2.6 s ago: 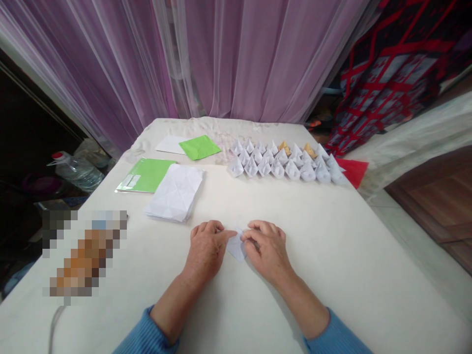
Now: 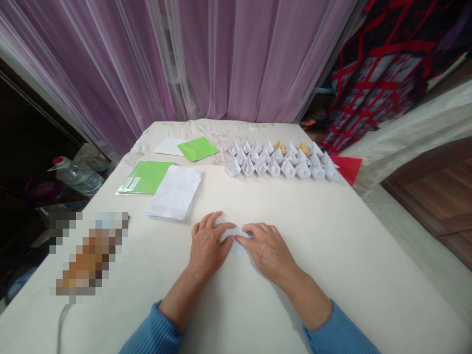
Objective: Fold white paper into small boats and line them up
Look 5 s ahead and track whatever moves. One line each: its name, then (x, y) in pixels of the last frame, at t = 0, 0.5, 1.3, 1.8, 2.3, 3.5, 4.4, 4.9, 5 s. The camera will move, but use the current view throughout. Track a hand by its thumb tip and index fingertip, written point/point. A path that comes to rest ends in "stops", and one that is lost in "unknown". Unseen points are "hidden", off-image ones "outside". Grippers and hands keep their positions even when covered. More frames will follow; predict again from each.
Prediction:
left hand: (230, 236)/(235, 227) (222, 236)/(234, 226) (222, 241)/(228, 228) (225, 236)/(225, 232) (227, 233)/(229, 233) (233, 239)/(236, 237) (228, 240)/(236, 237) (230, 243)/(231, 244) (229, 242)/(231, 244)
right hand: (245, 242)/(233, 239) (247, 242)/(235, 240) (251, 238)/(239, 233) (246, 238)/(245, 234) (245, 237)/(244, 236) (248, 239)/(244, 227) (252, 236)/(243, 239) (249, 241)/(246, 242) (249, 239)/(247, 242)

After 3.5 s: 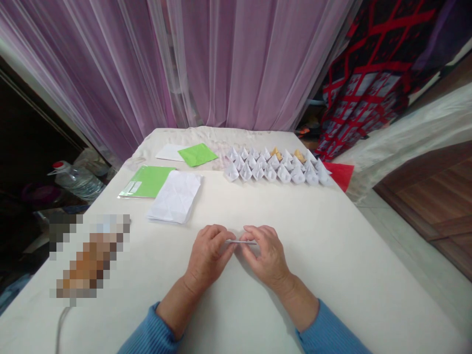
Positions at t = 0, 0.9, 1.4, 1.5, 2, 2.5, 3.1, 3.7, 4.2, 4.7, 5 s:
left hand: (231, 242)/(234, 239) (227, 242)/(235, 240) (229, 246)/(230, 247) (228, 245)/(229, 247) (225, 241)/(225, 244) stops
right hand: (246, 241)/(242, 229) (250, 239)/(241, 242) (247, 244)/(244, 245) (248, 242)/(245, 245) (248, 238)/(248, 243) (249, 236)/(250, 241) stops

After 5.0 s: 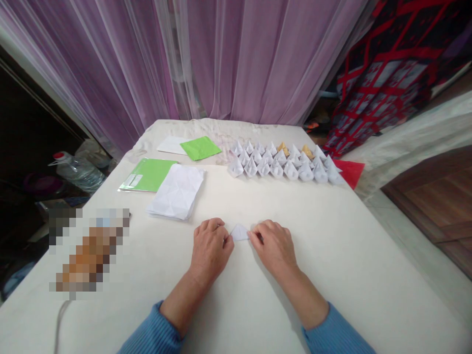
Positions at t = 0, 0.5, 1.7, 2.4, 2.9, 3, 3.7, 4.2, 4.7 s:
left hand: (226, 237)/(227, 243) (226, 236)/(227, 242) (226, 236)/(238, 233) (235, 236)/(239, 232) (231, 236)/(237, 232) (229, 236)/(237, 232) (233, 235)/(235, 233) (228, 235)/(233, 233) (232, 239)/(232, 228)

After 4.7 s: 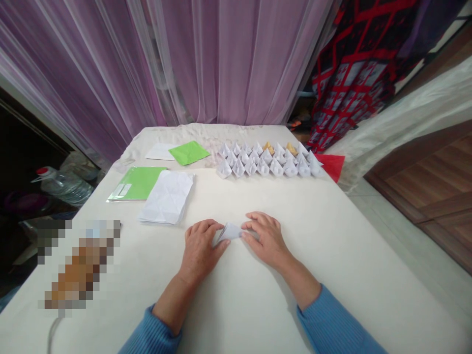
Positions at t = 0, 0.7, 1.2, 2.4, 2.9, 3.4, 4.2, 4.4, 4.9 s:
right hand: (244, 234)/(242, 231) (246, 227)/(245, 234) (235, 237)/(228, 238) (233, 238)/(228, 239) (238, 234)/(230, 235) (236, 235)/(229, 233) (244, 234)/(231, 233) (244, 235)/(231, 235) (239, 239)/(228, 238)

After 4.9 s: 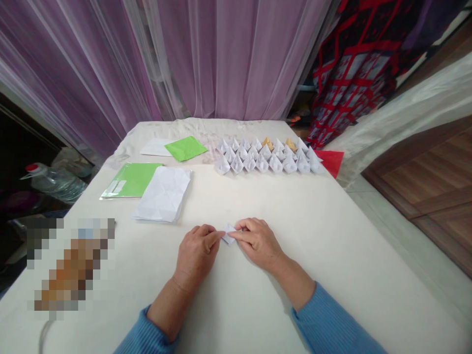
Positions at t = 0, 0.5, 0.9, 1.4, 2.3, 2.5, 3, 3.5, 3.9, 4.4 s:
left hand: (216, 237)/(225, 233) (216, 240)/(225, 234) (225, 244)/(223, 235) (222, 244)/(223, 233) (219, 241)/(223, 238) (223, 242)/(223, 236) (223, 243)/(224, 239) (223, 243)/(224, 240) (223, 243)/(224, 243) (223, 242)/(227, 229)
right hand: (238, 236)/(227, 236) (239, 241)/(225, 237) (237, 243)/(227, 238) (236, 239)/(228, 240) (234, 238)/(229, 238) (234, 237)/(228, 238) (228, 246)/(221, 229) (225, 241)/(224, 222) (231, 252)/(229, 228) (227, 245)/(227, 223)

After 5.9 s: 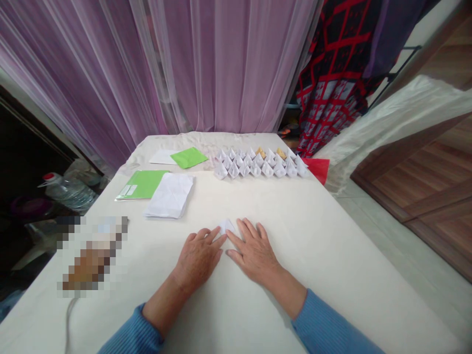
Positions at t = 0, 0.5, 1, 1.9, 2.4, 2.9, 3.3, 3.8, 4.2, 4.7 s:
small folded white paper: (226, 230) (226, 230) (224, 227) (232, 213) (227, 212) (226, 214) stops
left hand: (218, 249)/(227, 236) (221, 245)/(226, 237) (223, 233)/(218, 223) (234, 216)/(230, 221) (226, 206)/(225, 214) (225, 207)/(224, 215) (225, 207)/(223, 213) (225, 206)/(223, 214) (221, 205)/(220, 213) (225, 208)/(223, 213)
right hand: (229, 251)/(226, 232) (232, 244)/(234, 225) (233, 244)/(232, 227) (237, 215)/(235, 218) (231, 203)/(231, 211) (227, 206)/(225, 209) (227, 209)/(225, 214) stops

